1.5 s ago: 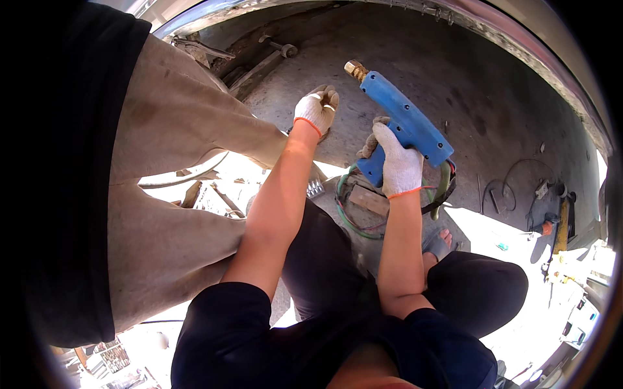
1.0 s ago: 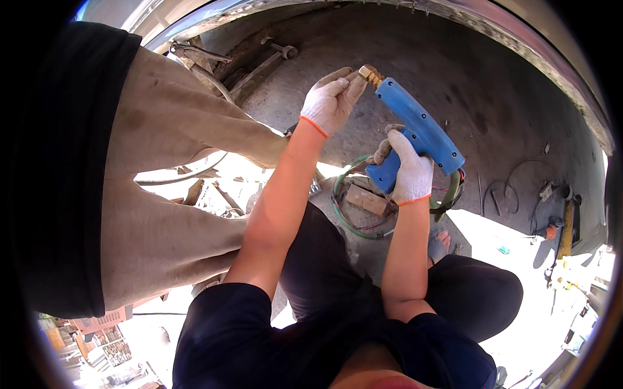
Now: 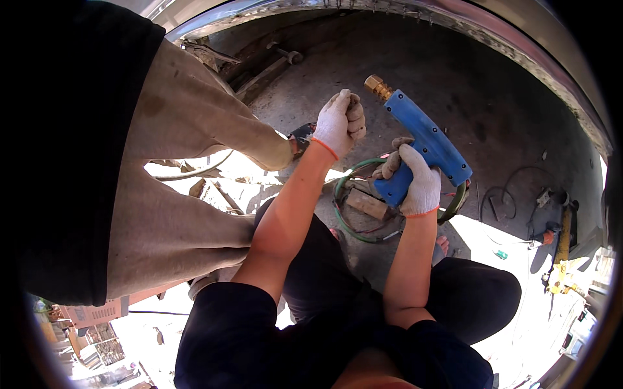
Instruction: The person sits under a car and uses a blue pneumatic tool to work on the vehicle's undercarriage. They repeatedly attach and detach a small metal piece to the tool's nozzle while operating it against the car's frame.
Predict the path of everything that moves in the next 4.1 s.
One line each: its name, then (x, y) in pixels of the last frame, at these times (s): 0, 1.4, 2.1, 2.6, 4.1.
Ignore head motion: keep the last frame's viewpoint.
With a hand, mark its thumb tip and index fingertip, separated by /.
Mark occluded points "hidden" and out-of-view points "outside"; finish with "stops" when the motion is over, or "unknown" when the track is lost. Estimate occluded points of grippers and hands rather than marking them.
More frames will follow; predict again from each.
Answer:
blue stud welding gun with cable: (425, 138) (425, 149) (419, 140) (369, 72) (330, 67)
left hand: (346, 93)/(356, 100) (353, 93)/(359, 92) (344, 81)/(353, 83) (311, 16)/(317, 16) (312, 8)/(312, 18)
right hand: (404, 147)/(399, 143) (406, 158)/(399, 154) (399, 152)/(393, 148) (335, 81)/(338, 89) (309, 68)/(328, 64)

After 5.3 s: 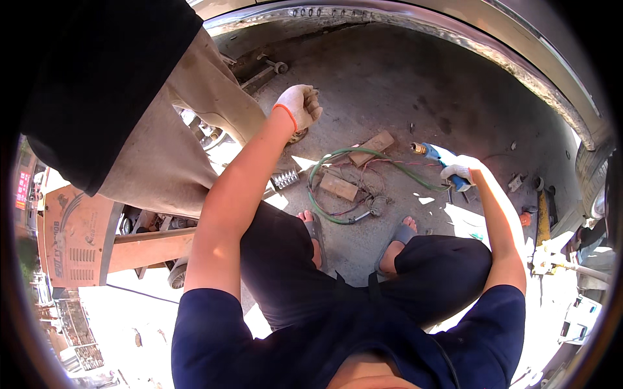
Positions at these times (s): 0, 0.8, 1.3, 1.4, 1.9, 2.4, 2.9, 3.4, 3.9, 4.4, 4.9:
blue stud welding gun with cable: (443, 159) (452, 259) (450, 256) (449, 252) (449, 252) (449, 252) (449, 252) (449, 252) (449, 252) hidden hidden
thin metal rod: (448, 181) (448, 181) (448, 181) (448, 181) (448, 181) (444, 189) (430, 187) (433, 191) (431, 161) (416, 40) (408, 27)
chrome slide hammer puller: (284, 179) (284, 179) (284, 179) (284, 179) (284, 179) (284, 179) (284, 179) (281, 181) (310, 166) (302, 164) (338, 214)
left hand: (309, 89)/(315, 91) (339, 176)/(336, 170) (354, 198)/(354, 188) (353, 200)/(355, 187) (354, 202)/(353, 192) (354, 202)/(346, 185) (340, 189)/(321, 187) (302, 174)/(303, 168) (307, 172)/(306, 169) (298, 121)/(300, 138) (339, 176)/(336, 194)
right hand: (445, 178)/(445, 175) (470, 298)/(468, 287) (470, 259)/(466, 251) (468, 243)/(464, 237) (447, 196)/(448, 195) (450, 202)/(451, 205) (444, 191)/(442, 193) (444, 200)/(443, 205) (445, 169)/(442, 169) (441, 33)/(442, 38) (442, 29)/(437, 29)

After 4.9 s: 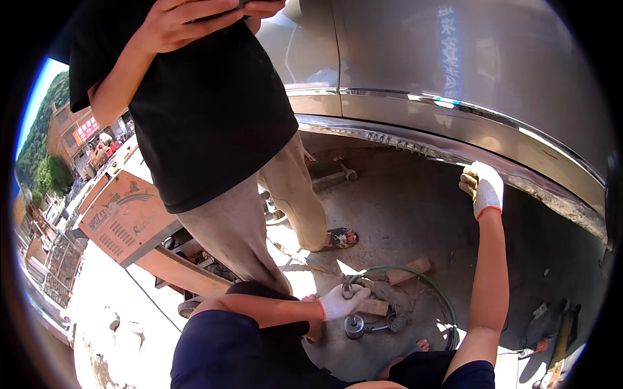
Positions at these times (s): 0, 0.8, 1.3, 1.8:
thin metal rod: (450, 162) (441, 161) (431, 159) (435, 156)
right hand: (477, 163)/(472, 164) (466, 166)/(457, 167) (448, 164)/(447, 173) (456, 161)/(450, 163)

